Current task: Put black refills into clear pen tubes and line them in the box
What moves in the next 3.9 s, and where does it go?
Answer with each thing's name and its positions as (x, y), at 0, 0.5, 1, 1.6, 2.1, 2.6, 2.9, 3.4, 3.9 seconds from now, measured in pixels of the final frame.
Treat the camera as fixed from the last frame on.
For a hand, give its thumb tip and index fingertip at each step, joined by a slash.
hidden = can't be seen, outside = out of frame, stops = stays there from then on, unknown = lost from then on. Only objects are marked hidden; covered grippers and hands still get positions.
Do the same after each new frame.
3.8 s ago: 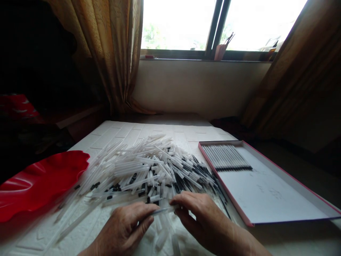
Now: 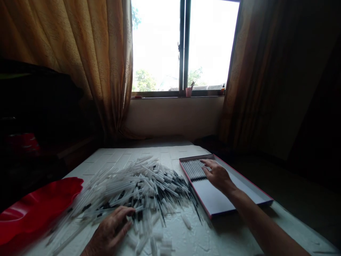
left hand: (132, 221)/(136, 213) (130, 225)/(137, 224) (128, 225)/(135, 224) (135, 227)/(136, 219) (136, 226)/(137, 219) (133, 228)/(135, 224) (127, 228)/(135, 227) (126, 235)/(135, 228) unknown
right hand: (201, 166)/(199, 161) (188, 181)/(180, 177) (188, 182)/(180, 179) (188, 185)/(181, 180) unknown

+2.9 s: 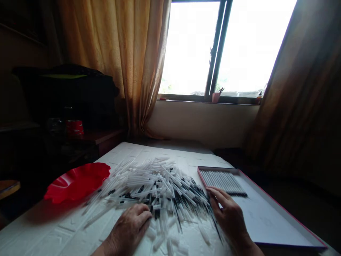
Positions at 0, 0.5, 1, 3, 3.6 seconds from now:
right hand: (213, 195)/(206, 189) (211, 202)/(205, 197) (197, 230)/(189, 226) (185, 194)/(186, 175) (181, 197)/(177, 182)

